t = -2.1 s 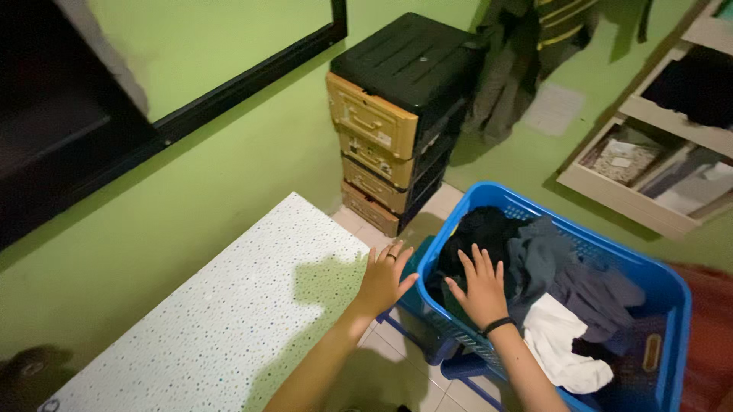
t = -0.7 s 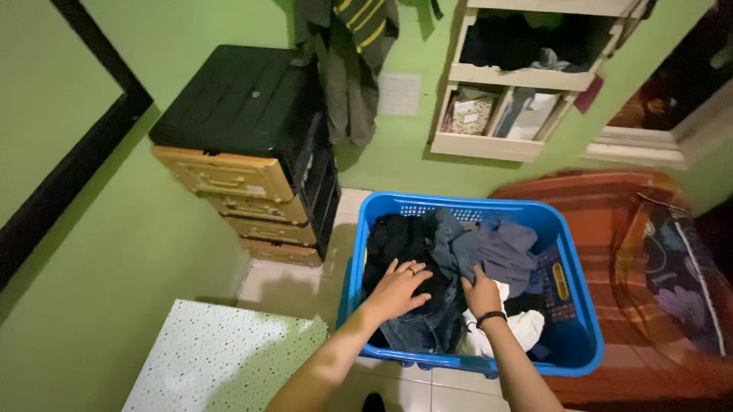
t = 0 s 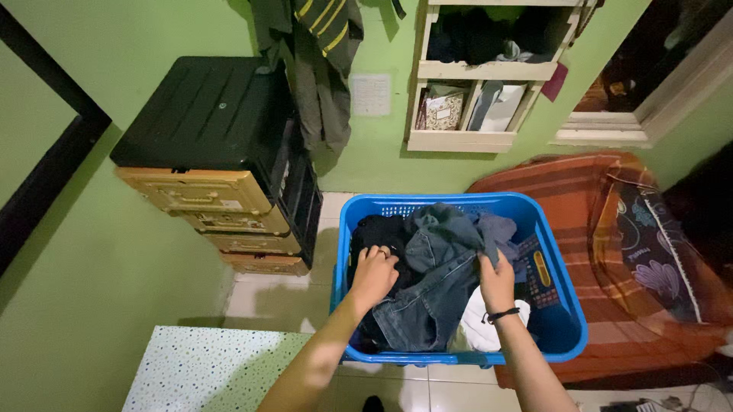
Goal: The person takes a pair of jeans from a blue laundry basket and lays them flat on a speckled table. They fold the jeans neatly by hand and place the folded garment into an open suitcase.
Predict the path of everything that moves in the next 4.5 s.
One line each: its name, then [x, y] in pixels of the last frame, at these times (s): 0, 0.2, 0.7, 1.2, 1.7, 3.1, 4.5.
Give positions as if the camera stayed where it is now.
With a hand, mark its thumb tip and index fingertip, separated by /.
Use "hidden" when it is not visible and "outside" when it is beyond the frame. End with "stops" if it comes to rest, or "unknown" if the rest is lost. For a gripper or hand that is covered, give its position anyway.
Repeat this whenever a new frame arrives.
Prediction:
blue denim jeans: [441, 272] [442, 272] [465, 264] [430, 267] [397, 271] [330, 290] [196, 315]
left hand: [394, 272]/[396, 262] [402, 268]/[394, 261] [425, 292]/[420, 248] [423, 277]/[419, 244] [370, 265]/[368, 246] [276, 290]/[294, 283] outside
right hand: [482, 255]/[480, 248] [488, 247]/[484, 239] [538, 219]/[537, 206] [438, 245]/[435, 243] [461, 256]/[445, 268] [410, 210]/[385, 205] [299, 215]/[296, 199]

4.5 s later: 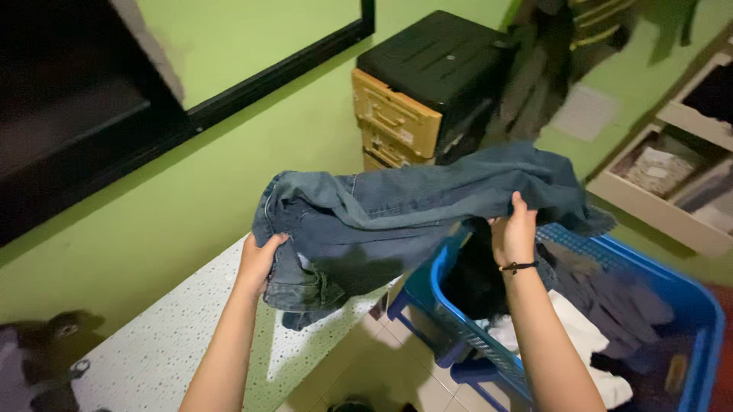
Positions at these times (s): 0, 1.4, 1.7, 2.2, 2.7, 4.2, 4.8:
blue denim jeans: [401, 217] [282, 274] [279, 271] [281, 271] [270, 277] [251, 281] [268, 295]
left hand: [283, 237]/[284, 228] [151, 302]/[144, 300] [204, 319]/[177, 313] [194, 324]/[173, 321] [77, 294]/[53, 292] [41, 375]/[46, 367] outside
right hand: [517, 193]/[521, 179] [362, 198]/[373, 180] [355, 264]/[363, 246] [384, 278]/[382, 266] [391, 255]/[395, 244] [369, 221]/[372, 213] [385, 251]/[389, 243]

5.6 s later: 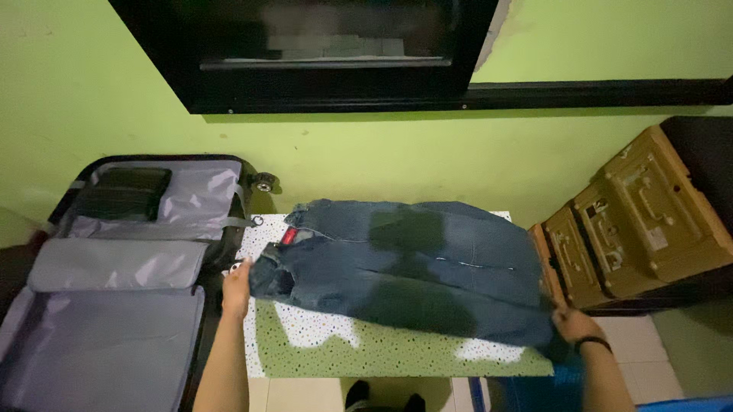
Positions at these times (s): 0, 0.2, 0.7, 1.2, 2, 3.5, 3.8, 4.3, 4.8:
blue denim jeans: [407, 265] [406, 278] [402, 293] [397, 306] [392, 306] [391, 306] [398, 299] [401, 290] [397, 297]
left hand: [248, 259]/[256, 265] [265, 284]/[258, 293] [253, 332]/[245, 329] [247, 371]/[235, 365] [252, 336]/[250, 330] [220, 343]/[215, 330] [207, 315]/[221, 306] [215, 291]/[216, 292] [200, 302]/[203, 296]
right hand: [548, 315]/[551, 313] [550, 328]/[557, 331] [540, 340]/[548, 350] [534, 316]/[547, 324] [399, 305]/[399, 288] [539, 368]/[556, 376] [561, 344]/[585, 355] [590, 300]/[580, 303] [585, 348]/[588, 348]

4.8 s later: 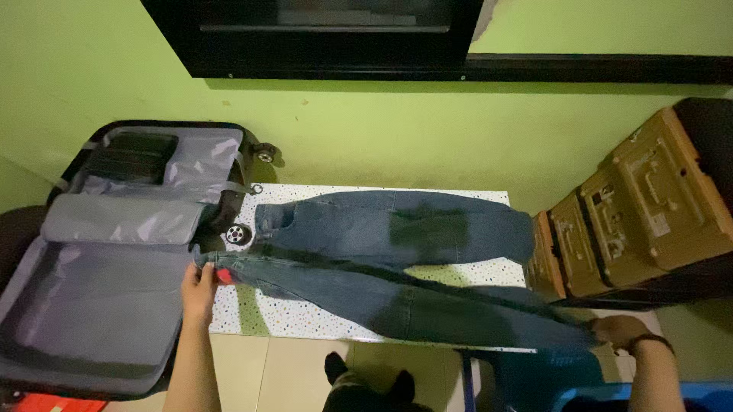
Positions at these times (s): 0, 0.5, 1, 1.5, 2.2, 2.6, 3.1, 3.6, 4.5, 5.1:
blue denim jeans: [401, 269] [398, 277] [394, 276] [395, 240] [391, 248] [400, 269] [416, 250] [393, 226] [389, 235] [393, 233]
left hand: [211, 264]/[214, 259] [228, 272]/[230, 271] [210, 263]/[212, 261] [175, 236]/[175, 235] [157, 229]/[157, 229] [169, 256]/[174, 255] [204, 215]/[206, 223] [270, 215]/[260, 215] [267, 250]/[270, 265] [266, 249]/[259, 254]
right hand: [590, 328]/[593, 329] [573, 335]/[581, 326] [564, 332]/[568, 326] [628, 259]/[639, 251] [622, 277]/[657, 272] [618, 304]/[646, 316] [626, 238]/[646, 238] [513, 254]/[527, 234] [399, 273]/[402, 268] [360, 262]/[369, 279]

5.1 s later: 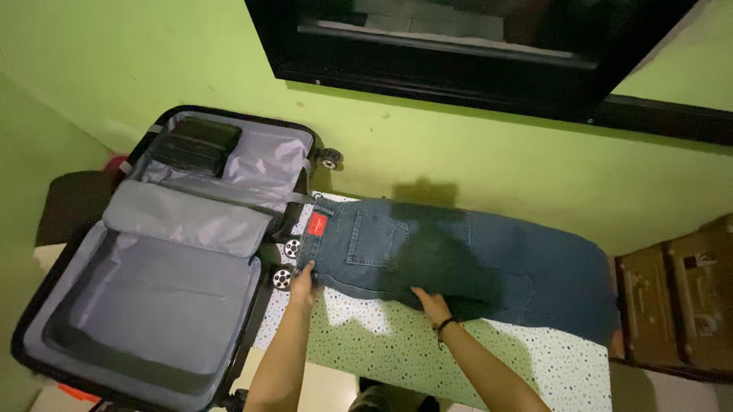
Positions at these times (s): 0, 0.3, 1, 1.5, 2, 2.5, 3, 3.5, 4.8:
blue denim jeans: [452, 261] [450, 262] [449, 267] [450, 267] [454, 263] [454, 263] [438, 267] [406, 265] [429, 275]
left hand: [313, 259]/[305, 261] [310, 249]/[305, 246] [309, 248]/[308, 244] [305, 244]/[307, 241] [305, 239]/[306, 234] [293, 239]/[296, 234] [251, 234]/[255, 228] [214, 236]/[214, 231] [246, 239]/[247, 241]
right hand: [412, 287]/[418, 304] [429, 282]/[428, 287] [499, 297]/[483, 301] [502, 311]/[506, 324] [543, 297]/[524, 302] [566, 307]/[550, 310] [587, 306]/[569, 304] [599, 309]/[581, 322] [629, 333]/[615, 339]

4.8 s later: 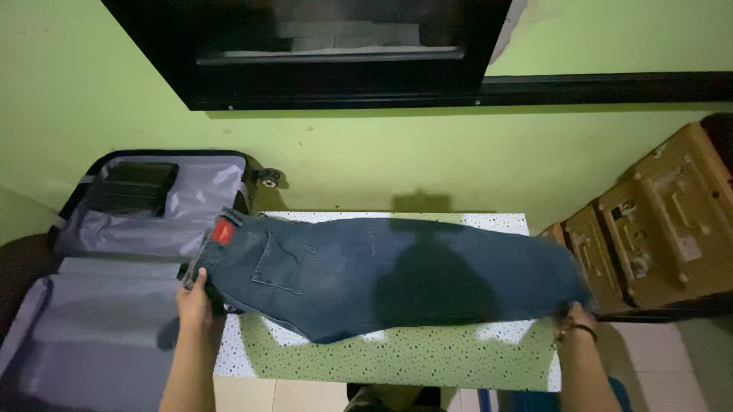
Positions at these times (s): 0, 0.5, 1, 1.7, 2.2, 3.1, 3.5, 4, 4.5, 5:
blue denim jeans: [389, 275] [421, 283] [395, 290] stops
left hand: [202, 265]/[205, 268] [240, 276]/[231, 272] [287, 299]/[278, 276] [298, 307]/[286, 284] [292, 291]/[290, 267] [289, 275]/[286, 257] [287, 276]/[286, 255] [287, 268]/[287, 254] [345, 294]/[345, 270] [340, 292]/[342, 268]
right hand: [573, 297]/[564, 306] [614, 314]/[625, 336] [467, 274]/[481, 252] [383, 313]/[382, 287] [312, 304]/[313, 277] [301, 269]/[307, 243] [358, 269]/[363, 246] [399, 264]/[410, 244] [363, 307]/[370, 274] [425, 298]/[440, 267]

